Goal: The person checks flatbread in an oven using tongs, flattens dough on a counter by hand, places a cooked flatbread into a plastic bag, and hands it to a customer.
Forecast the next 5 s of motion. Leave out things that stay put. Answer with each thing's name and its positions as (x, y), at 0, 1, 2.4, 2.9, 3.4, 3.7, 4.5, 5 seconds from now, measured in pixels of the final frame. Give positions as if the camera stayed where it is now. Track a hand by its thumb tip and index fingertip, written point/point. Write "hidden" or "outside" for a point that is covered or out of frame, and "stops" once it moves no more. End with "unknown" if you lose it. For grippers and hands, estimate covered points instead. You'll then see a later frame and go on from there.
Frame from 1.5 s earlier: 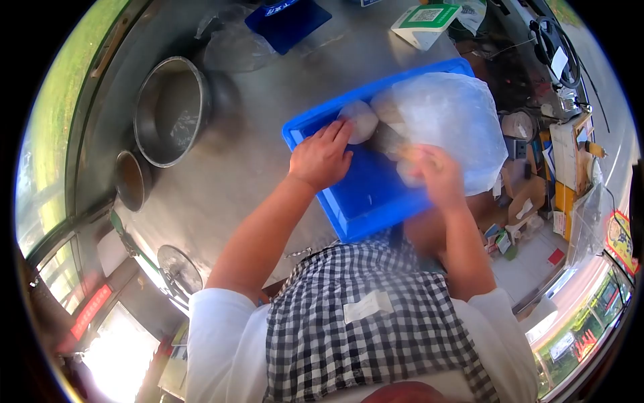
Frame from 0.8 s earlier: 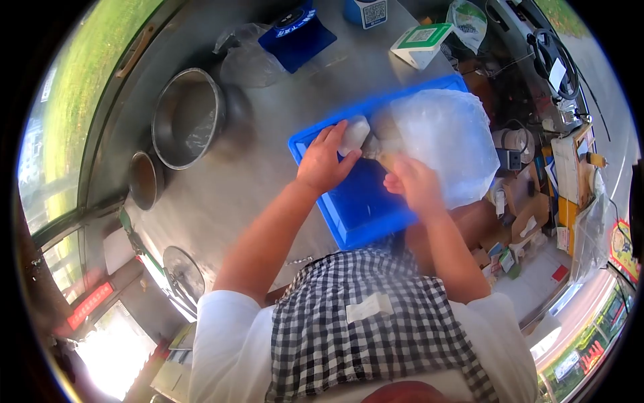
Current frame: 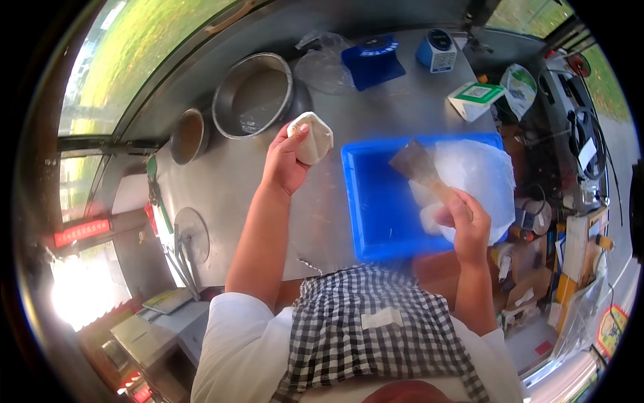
piece of white dough: (311, 138) (257, 114) (229, 224) (235, 233) (232, 232) (232, 233) (242, 229) (236, 235)
metal scraper with wooden handle: (427, 175) (364, 180) (320, 188) (331, 194) (311, 209) (280, 215) (286, 206) (302, 190)
left hand: (304, 126)/(309, 117) (267, 115)/(251, 104) (237, 221)/(223, 206) (246, 243)/(230, 222) (245, 236)/(226, 220) (247, 235)/(231, 217) (253, 228)/(242, 211) (241, 234)/(228, 219)
right hand: (455, 198)/(449, 190) (352, 192)/(359, 186) (298, 212)/(302, 204) (320, 221)/(321, 213) (289, 237)/(294, 227) (257, 244)/(264, 234) (269, 232)/(273, 224) (285, 211)/(290, 207)

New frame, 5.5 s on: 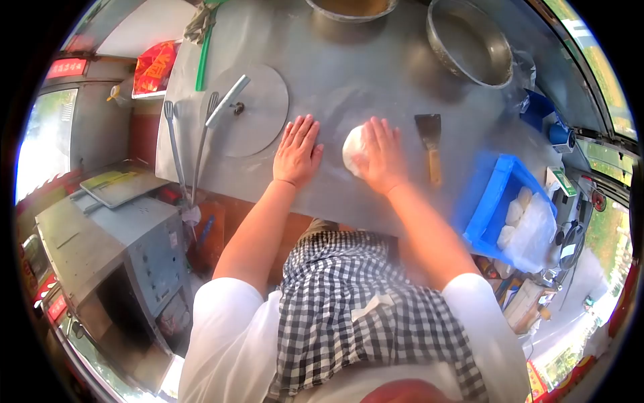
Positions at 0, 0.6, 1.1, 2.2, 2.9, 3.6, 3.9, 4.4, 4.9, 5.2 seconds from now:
right hand: (359, 151)/(370, 121) (332, 145)/(339, 123) (362, 81)/(368, 60) (357, 72)/(346, 80) (358, 139)/(342, 147) outside outside (375, 73)/(362, 82) (358, 140)/(349, 150) (394, 118)/(379, 124)

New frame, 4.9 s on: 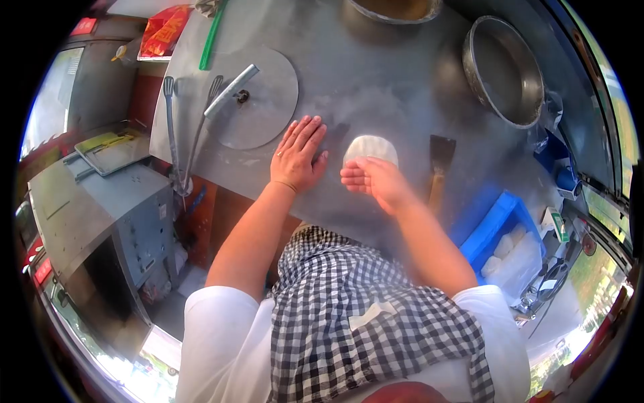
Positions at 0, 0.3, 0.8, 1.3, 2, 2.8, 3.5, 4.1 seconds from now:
piece of white dough: (370, 157) (370, 157) (370, 164) (373, 166) (371, 163) (367, 169) (362, 168) hidden
left hand: (322, 151)/(325, 126) (323, 151)/(325, 127) (329, 150)/(330, 128) (384, 170)/(381, 131) (395, 188)/(408, 158) (365, 215)/(373, 180) (332, 161)/(328, 128) (299, 188)/(293, 159)
right hand: (366, 156)/(354, 163) (409, 140)/(391, 141) (387, 149)/(368, 151) (447, 173)/(428, 171) (444, 181)/(426, 180) (398, 169)/(388, 167) (357, 177)/(373, 145) unknown

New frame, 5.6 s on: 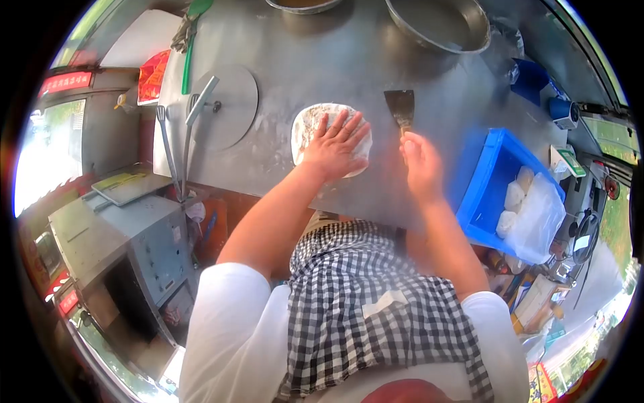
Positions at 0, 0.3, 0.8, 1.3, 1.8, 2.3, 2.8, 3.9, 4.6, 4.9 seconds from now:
left hand: (366, 157)/(366, 121) (358, 136)/(352, 102) (338, 150)/(333, 119) (323, 161)/(304, 128) (335, 197)/(322, 161) (275, 177)/(256, 149) (265, 153)/(257, 131) (324, 126)/(313, 91) (238, 256)/(229, 241) (231, 288)/(234, 281)
right hand: (408, 146)/(405, 139) (404, 141)/(402, 134) (385, 137)/(383, 131) (358, 129)/(351, 127) (342, 127)/(337, 132) (315, 132)/(317, 127) (383, 114)/(392, 106) (392, 98)/(390, 76) (271, 163)/(272, 143) (201, 191)/(205, 178)

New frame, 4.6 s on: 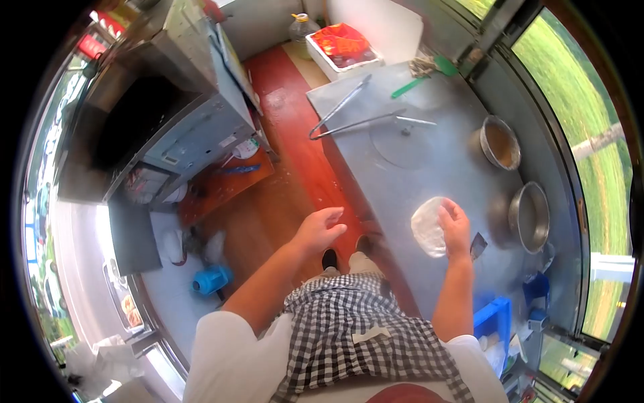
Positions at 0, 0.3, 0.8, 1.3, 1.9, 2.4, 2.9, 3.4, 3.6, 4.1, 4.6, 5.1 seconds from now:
white cloth: hidden hidden (117, 275) (117, 275) (117, 275) (117, 275) (109, 280) (113, 289) (111, 306) (122, 301) (120, 303) (119, 296)
left hand: (343, 227)/(342, 209) (287, 237)/(289, 235) (252, 293)/(250, 286) (198, 326)/(201, 322) (166, 312)/(170, 310) (134, 314)/(136, 310) (103, 288)/(104, 283) (103, 305)/(105, 301) (108, 324)/(114, 329) (127, 309)/(129, 313) (127, 314)/(128, 317) (134, 372)/(136, 375)
right hand: (442, 209)/(445, 200) (393, 167)/(391, 162) (246, 209)/(247, 208) (188, 272)/(192, 268) (118, 269)/(120, 268) (111, 273)/(107, 264) (96, 282)/(101, 283) (102, 292)/(103, 292) (99, 310)/(97, 310) (123, 297)/(123, 297) (118, 303)/(118, 303) (112, 311)/(113, 310)

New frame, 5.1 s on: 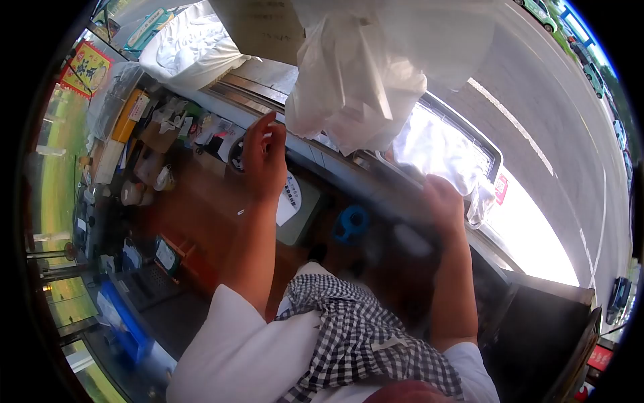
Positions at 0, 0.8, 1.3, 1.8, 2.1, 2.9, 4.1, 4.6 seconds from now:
clear plastic bag: (327, 111) (348, 171) (356, 244) (404, 318) (422, 330) (445, 308) (439, 336) (440, 360)
left hand: (285, 127)/(281, 119) (306, 212)/(304, 209) (314, 229)/(317, 211) (409, 296)/(403, 295) (428, 305)/(422, 303) (457, 274)/(456, 282) (453, 282)/(456, 293) (510, 329)/(496, 330)
right hand: (427, 186)/(429, 178) (358, 241)/(365, 227) (350, 274)/(353, 264) (425, 337)/(429, 322) (449, 341)/(455, 326) (459, 336)/(460, 335) (479, 370)/(475, 362) outside/(446, 381)

